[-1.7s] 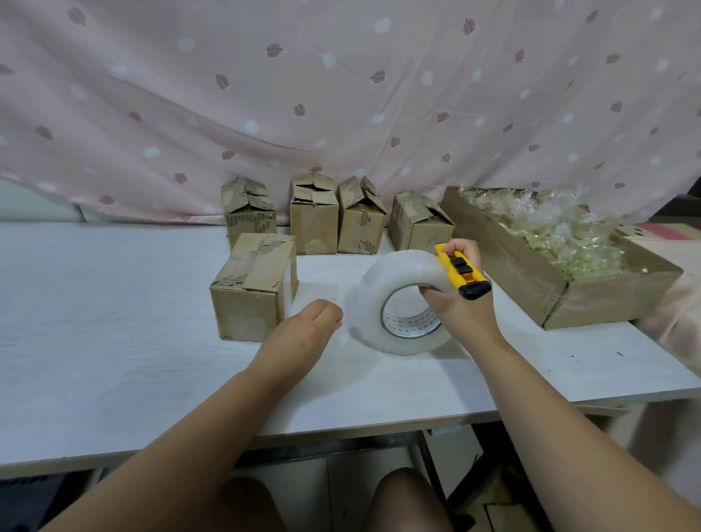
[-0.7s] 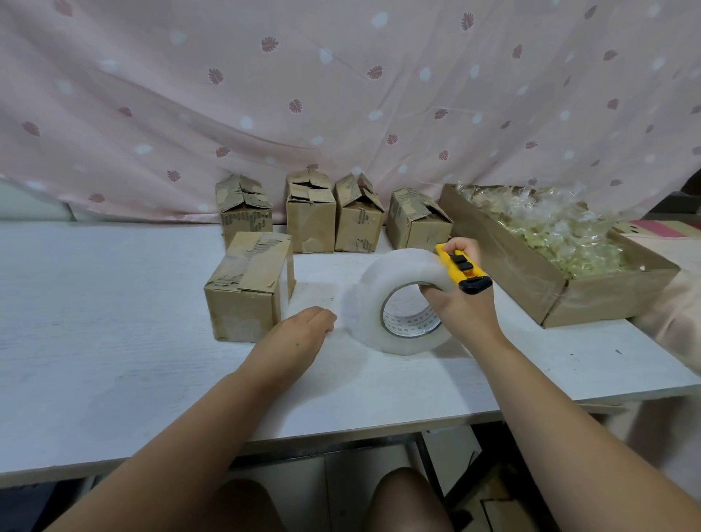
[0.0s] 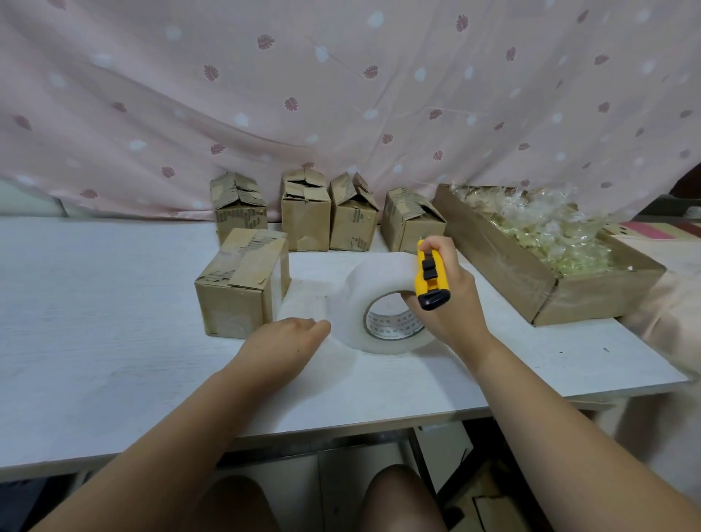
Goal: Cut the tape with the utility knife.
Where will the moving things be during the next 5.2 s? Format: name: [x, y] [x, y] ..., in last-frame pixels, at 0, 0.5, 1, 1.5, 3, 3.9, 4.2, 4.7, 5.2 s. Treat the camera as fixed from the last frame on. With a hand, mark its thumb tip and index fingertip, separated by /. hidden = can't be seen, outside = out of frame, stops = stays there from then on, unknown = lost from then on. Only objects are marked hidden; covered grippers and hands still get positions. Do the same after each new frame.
roll of clear tape: [387, 304] [387, 304] [382, 305] [376, 303] [359, 300] stops
yellow utility knife: [430, 274] [434, 274] [418, 276] [417, 278] [424, 309] [416, 312] [414, 320] stops
small taped cardboard box: [243, 283] [243, 283] [243, 283] [243, 283] [250, 288] [246, 285] [234, 285] [226, 302] [183, 276]
left hand: [306, 347]/[311, 339] [285, 369]/[305, 347] [310, 329]/[314, 332] [292, 343]/[298, 344] [266, 250]/[249, 257] [269, 270]/[254, 235] [259, 277]/[223, 226] [205, 271]/[183, 258] [172, 321]/[156, 273]
right hand: [408, 292]/[416, 253] [413, 288]/[422, 256] [401, 289]/[411, 249] [401, 292]/[407, 249] [424, 308]/[412, 278] [413, 296]/[410, 297] [438, 262]/[431, 260] [233, 324]/[232, 274] [183, 307]/[207, 262]

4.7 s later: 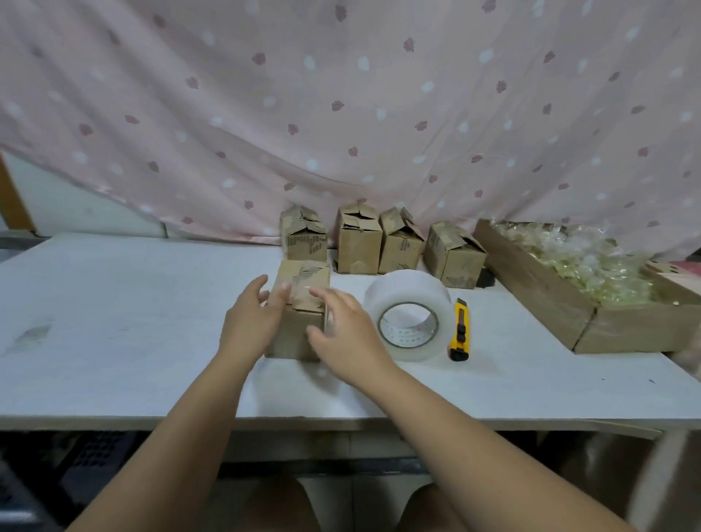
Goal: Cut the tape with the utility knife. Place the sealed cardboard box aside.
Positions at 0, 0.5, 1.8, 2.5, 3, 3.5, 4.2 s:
small taped cardboard box: [298, 309] [260, 287] [242, 240] stops
small cardboard box with torn flaps and black print: [303, 234] [303, 234] [303, 234] [299, 234] [286, 249] [282, 283] [284, 312]
left hand: [289, 281]/[268, 271] [255, 322]/[245, 283] [245, 254]/[244, 248] [251, 264]/[260, 257] [273, 253]/[262, 235] [292, 281]/[281, 280] [327, 305]/[300, 294]
right hand: [310, 324]/[309, 285] [264, 311]/[283, 277] [286, 260]/[304, 242] [279, 256]/[310, 232] [263, 277]/[299, 249] [283, 325]/[297, 281] [416, 320]/[450, 280]

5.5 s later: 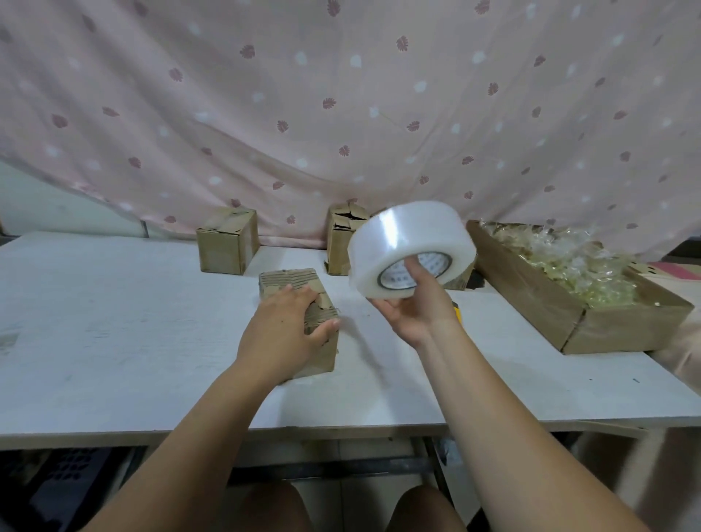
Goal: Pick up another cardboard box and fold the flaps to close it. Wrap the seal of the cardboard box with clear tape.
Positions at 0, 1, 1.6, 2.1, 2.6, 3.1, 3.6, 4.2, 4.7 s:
roll of clear tape: [411, 250] [403, 240] [397, 234] [426, 248] [420, 273] [425, 301] [421, 303] [418, 304] [416, 305]
small cardboard box with torn flaps and black print: [300, 320] [348, 333] [348, 333] [348, 333] [348, 333] [348, 333] [349, 329] stops
left hand: [337, 313]/[318, 288] [332, 245]/[335, 263] [345, 263]/[324, 242] [296, 277]/[286, 263] [295, 303]/[281, 279] [303, 313]/[292, 292] [311, 303]/[298, 290] [339, 313]/[307, 286] [397, 324]/[352, 276]
right hand: [396, 253]/[391, 260] [384, 244]/[374, 251] [382, 236]/[380, 236] [423, 245]/[428, 257] [418, 270]/[423, 285] [411, 308]/[421, 312] stops

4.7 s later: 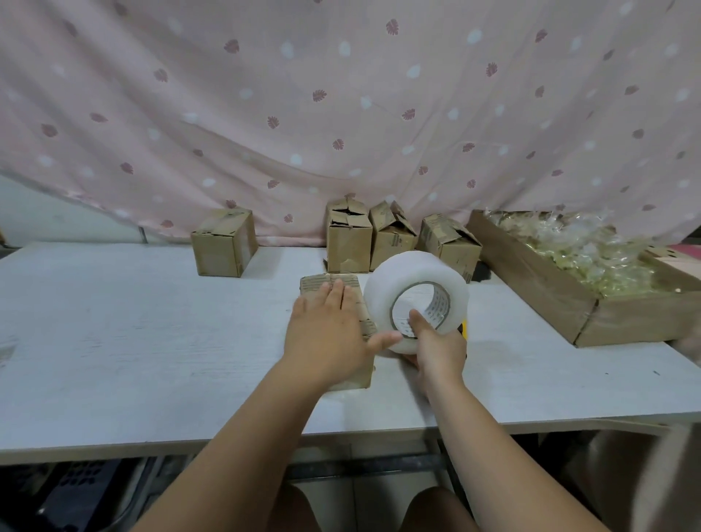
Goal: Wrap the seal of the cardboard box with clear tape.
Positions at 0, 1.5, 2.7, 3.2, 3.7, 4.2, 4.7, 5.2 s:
roll of clear tape: [416, 302] [366, 260] [426, 307] [424, 298] [379, 258] [351, 259] [369, 255] [426, 291]
small cardboard box with torn flaps and black print: [337, 330] [343, 343] [351, 329] [347, 331] [347, 338] [338, 349] [340, 339] [339, 329]
left hand: [394, 323]/[347, 274] [342, 309]/[325, 278] [356, 307]/[354, 286] [386, 319]/[343, 288] [334, 297]/[313, 289] [354, 311]/[335, 281] [333, 316]/[322, 282] [332, 316]/[322, 283]
right hand: [409, 309]/[419, 311] [381, 265]/[388, 260] [441, 303]/[449, 293] [444, 287]/[453, 272] [393, 243]/[407, 231] [349, 276]/[357, 269] [377, 272]/[378, 262] [437, 293]/[442, 280]

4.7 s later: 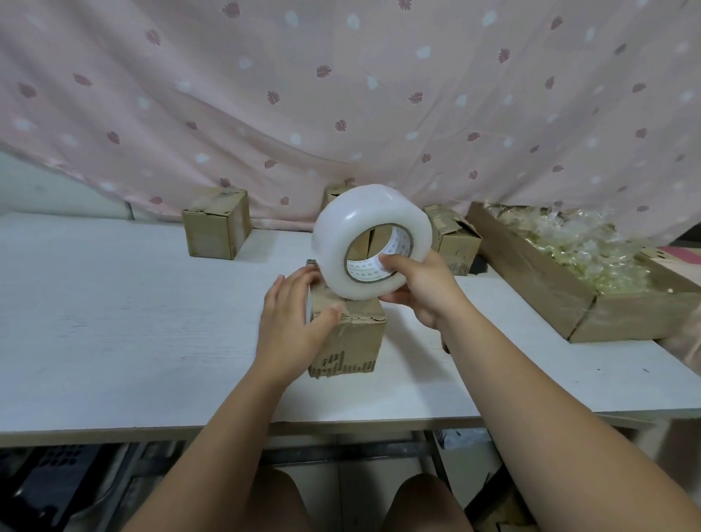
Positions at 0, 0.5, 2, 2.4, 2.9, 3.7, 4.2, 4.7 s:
roll of clear tape: [371, 242] [427, 282] [384, 254] [358, 253] [381, 251] [413, 277] [411, 277] [386, 226]
left hand: [334, 304]/[322, 268] [334, 304]/[322, 269] [325, 293]/[313, 291] [349, 309]/[331, 271] [344, 310]/[308, 259] [341, 308]/[308, 260] [338, 308]/[314, 269] [312, 310]/[309, 278]
right hand: [379, 260]/[381, 250] [438, 284]/[444, 271] [377, 272]/[390, 256] [366, 265]/[368, 270] [392, 262]/[394, 257] [415, 280]/[419, 276] [379, 295]/[374, 301] [379, 249]/[381, 252]

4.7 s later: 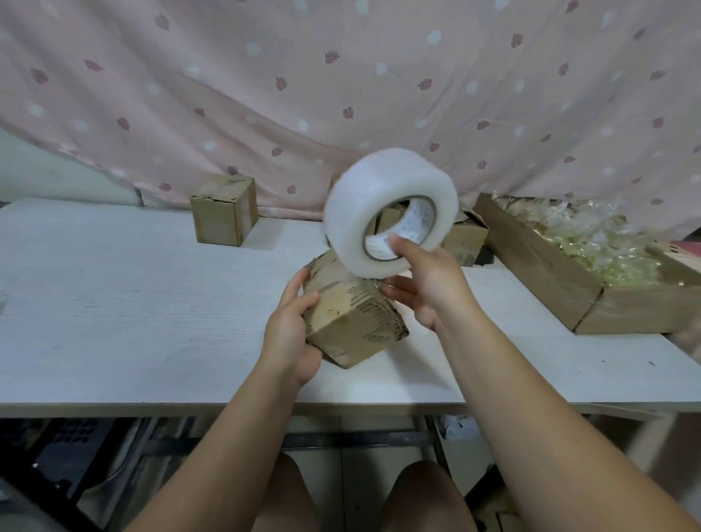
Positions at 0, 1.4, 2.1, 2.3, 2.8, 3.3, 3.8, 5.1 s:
roll of clear tape: [391, 213] [261, 244] [349, 228] [351, 233] [387, 231] [412, 256] [410, 290] [376, 245]
small cardboard box with torn flaps and black print: [353, 310] [338, 326] [335, 322] [335, 323] [332, 311] [334, 310] [334, 309] [361, 328]
left hand: [316, 295]/[313, 263] [316, 303]/[326, 297] [309, 300]/[304, 245] [312, 300]/[316, 259] [310, 301]/[318, 261] [312, 300]/[332, 264] [334, 288]/[342, 269] [360, 295]/[353, 271]
right hand: [384, 235]/[385, 239] [295, 238]/[297, 242] [376, 235]/[366, 234] [360, 251]/[366, 239] [399, 221]/[393, 229] [420, 253]/[423, 250] [424, 286]/[444, 277] [376, 266]/[382, 264]

